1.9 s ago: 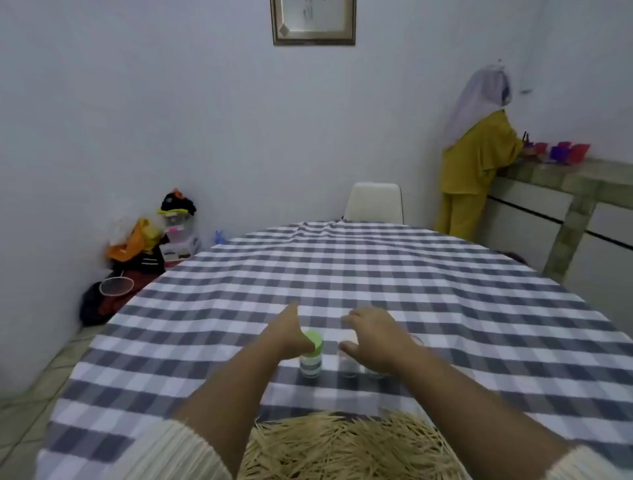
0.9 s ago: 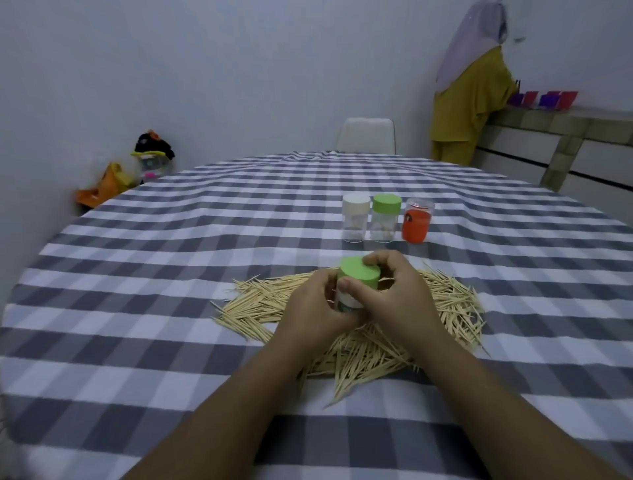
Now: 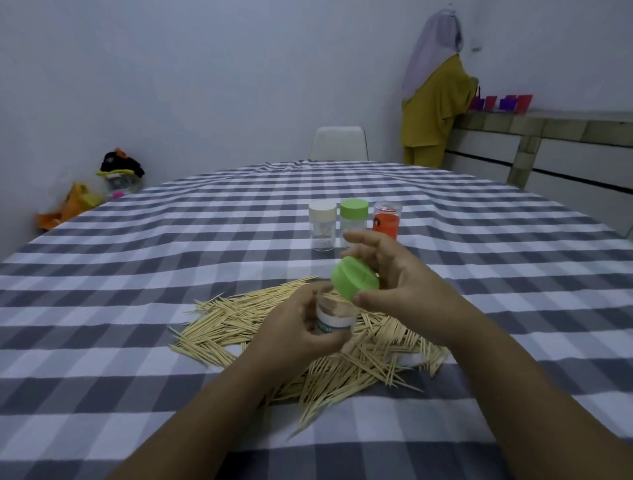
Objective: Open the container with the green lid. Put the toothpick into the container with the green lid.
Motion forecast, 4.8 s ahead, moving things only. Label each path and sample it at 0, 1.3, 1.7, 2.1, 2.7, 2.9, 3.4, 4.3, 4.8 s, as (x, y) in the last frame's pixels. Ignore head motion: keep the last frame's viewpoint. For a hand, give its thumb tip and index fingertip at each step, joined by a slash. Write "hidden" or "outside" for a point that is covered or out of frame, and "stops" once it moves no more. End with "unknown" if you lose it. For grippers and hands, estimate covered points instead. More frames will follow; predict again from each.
clear toothpick container with label: (336, 314) (315, 298) (312, 294) (310, 293) (318, 297) (324, 300) (324, 300) (322, 300) (316, 295)
green lid: (354, 279) (474, 296) stops
bunch of toothpicks: hidden hidden hidden hidden (365, 255) (373, 244) (364, 246) hidden hidden
left hand: (350, 335)/(340, 289) (329, 326)/(309, 272) (326, 325)/(305, 271) (325, 320)/(304, 265) (337, 324)/(313, 268) (339, 327)/(318, 270) (341, 325)/(319, 269) (337, 325)/(317, 270) (333, 320)/(310, 265)
right hand: (348, 297)/(339, 233) (364, 340)/(335, 312) (335, 331)/(334, 325) (352, 310)/(347, 313) (358, 259)/(348, 270) (363, 244)/(348, 251) (347, 245)/(332, 247) (332, 272)/(339, 253) (358, 335)/(350, 286)

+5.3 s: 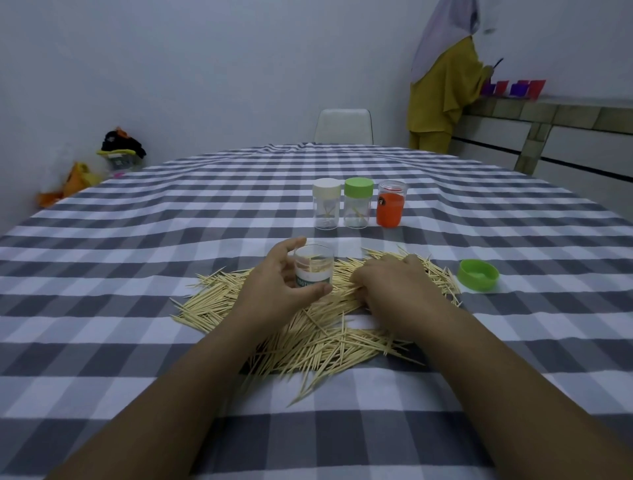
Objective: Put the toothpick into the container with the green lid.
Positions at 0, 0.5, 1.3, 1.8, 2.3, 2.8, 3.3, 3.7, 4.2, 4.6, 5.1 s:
clear toothpick container with label: (314, 266) (312, 266) (334, 280) (319, 272) (309, 263) (313, 266) (329, 275) (328, 276) (316, 270) stops
bunch of toothpicks: hidden (352, 262) (373, 226) hidden hidden hidden hidden hidden hidden hidden hidden
bunch of toothpicks: hidden hidden hidden hidden hidden (367, 246) (386, 217) (336, 264) hidden hidden hidden
left hand: (330, 289)/(307, 236) (331, 288)/(306, 237) (354, 306)/(332, 247) (335, 297)/(314, 244) (328, 286)/(302, 237) (331, 288)/(306, 237) (345, 302)/(323, 246) (348, 302)/(325, 247) (332, 295)/(310, 243) (330, 294)/(307, 241) (330, 292)/(306, 239)
right hand: (365, 281)/(354, 288) (357, 260)/(350, 262) (358, 220)/(337, 217) (363, 283)/(340, 258) (357, 293)/(349, 285) (364, 250)/(354, 256) (384, 213)/(372, 209) (343, 238)/(333, 233) (361, 309)/(345, 269) (362, 293)/(353, 286) (360, 296)/(353, 286)

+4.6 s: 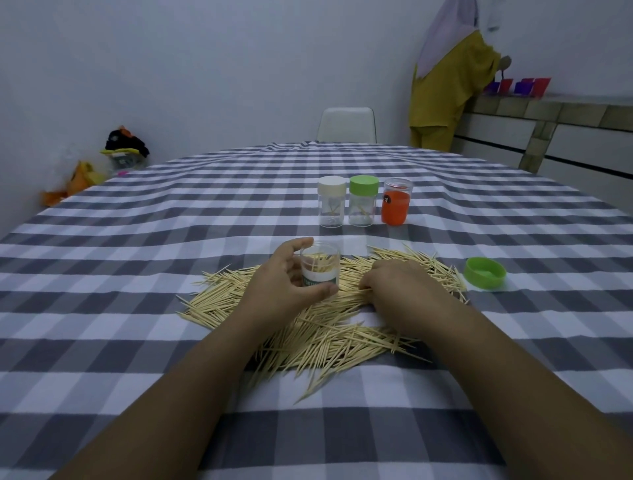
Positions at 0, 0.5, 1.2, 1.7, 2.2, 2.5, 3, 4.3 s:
bunch of toothpicks: hidden hidden hidden (381, 210) (346, 248) hidden hidden hidden
left hand: (336, 291)/(313, 238) (336, 290)/(311, 236) (335, 291)/(315, 236) (348, 299)/(328, 239) (349, 299)/(327, 240) (346, 300)/(325, 238) stops
right hand: (368, 291)/(358, 284) (366, 294)/(358, 284) (373, 269)/(363, 273) (377, 209)/(366, 208) (345, 234)/(336, 231) (355, 229)/(347, 216) (360, 300)/(354, 291) (372, 241)/(365, 247)

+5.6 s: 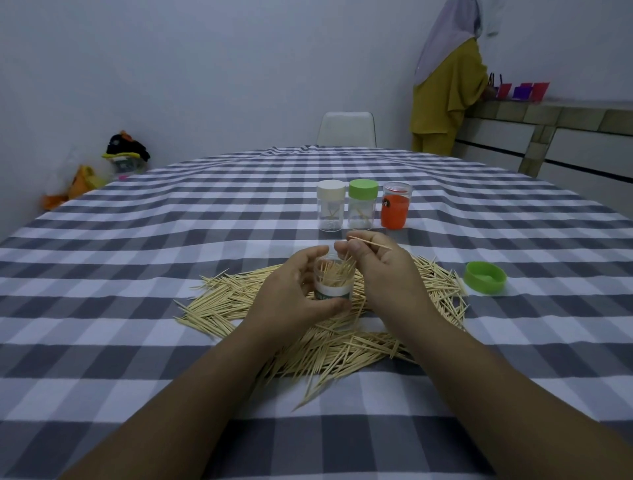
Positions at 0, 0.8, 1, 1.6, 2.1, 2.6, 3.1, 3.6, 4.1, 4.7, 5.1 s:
clear toothpick container with label: (333, 281) (333, 279) (331, 278) (319, 270) (309, 260) (316, 267) (332, 276) (335, 278) (331, 275) (322, 271) (321, 272)
bunch of toothpicks: hidden hidden hidden hidden (359, 279) (357, 248) (385, 225) (380, 225) hidden hidden hidden
left hand: (351, 309)/(330, 247) (349, 309)/(330, 248) (347, 307)/(328, 248) (336, 298)/(314, 241) (328, 285)/(299, 234) (337, 293)/(308, 237) (349, 305)/(326, 245) (352, 307)/(330, 246) (348, 305)/(325, 245) (339, 299)/(315, 243) (337, 298)/(314, 242)
right hand: (350, 237)/(343, 234) (339, 236)/(332, 249) (353, 222)/(345, 244) (363, 302)/(354, 293) (385, 277)/(375, 285) (363, 256)/(355, 268) (373, 224)/(360, 226) (367, 224)/(350, 220) (361, 235)/(347, 229) (383, 301)/(373, 292) (380, 267)/(372, 270)

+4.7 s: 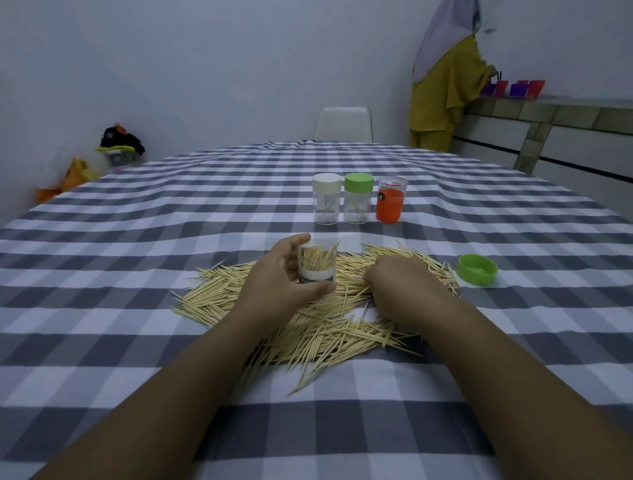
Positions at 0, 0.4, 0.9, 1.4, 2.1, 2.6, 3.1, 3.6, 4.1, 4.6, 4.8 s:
bunch of toothpicks: hidden (371, 252) (369, 247) (363, 232) (336, 254) hidden hidden hidden hidden hidden hidden
bunch of toothpicks: hidden hidden hidden hidden hidden hidden hidden (362, 244) (389, 211) (341, 251) (337, 253)
right hand: (377, 292)/(368, 284) (375, 259)/(367, 262) (367, 234)/(358, 237) (370, 216)/(358, 213) (348, 229)/(335, 219) (361, 277)/(344, 254) (370, 296)/(359, 288) (364, 253)/(353, 260) (383, 208)/(372, 203) (348, 229)/(336, 229) (347, 231)/(331, 226)

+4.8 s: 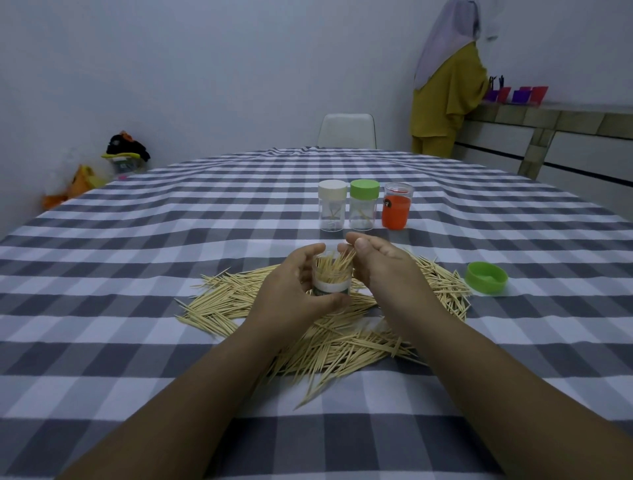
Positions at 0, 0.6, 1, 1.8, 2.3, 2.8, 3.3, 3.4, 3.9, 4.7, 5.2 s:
clear toothpick container with label: (332, 276) (318, 267) (315, 264) (308, 262) (317, 268) (323, 269) (334, 276) (335, 277) (337, 279) (337, 279) (330, 275)
bunch of toothpicks: hidden hidden hidden (363, 271) (346, 268) (382, 240) (410, 213) (411, 213) (375, 228) (342, 264) hidden
left hand: (351, 305)/(325, 245) (337, 292)/(310, 238) (335, 290)/(305, 235) (328, 283)/(298, 233) (337, 291)/(307, 236) (343, 297)/(315, 239) (353, 305)/(329, 245) (354, 305)/(330, 245) (354, 307)/(331, 246) (353, 307)/(331, 246) (348, 303)/(324, 243)
right hand: (354, 239)/(338, 233) (352, 307)/(335, 262) (353, 309)/(347, 300) (391, 280)/(375, 278) (360, 281)/(357, 292) (370, 237)/(360, 242) (400, 210)/(387, 205) (399, 208)/(386, 204) (356, 230)/(340, 230) (337, 235)/(332, 237) (367, 257)/(349, 241)

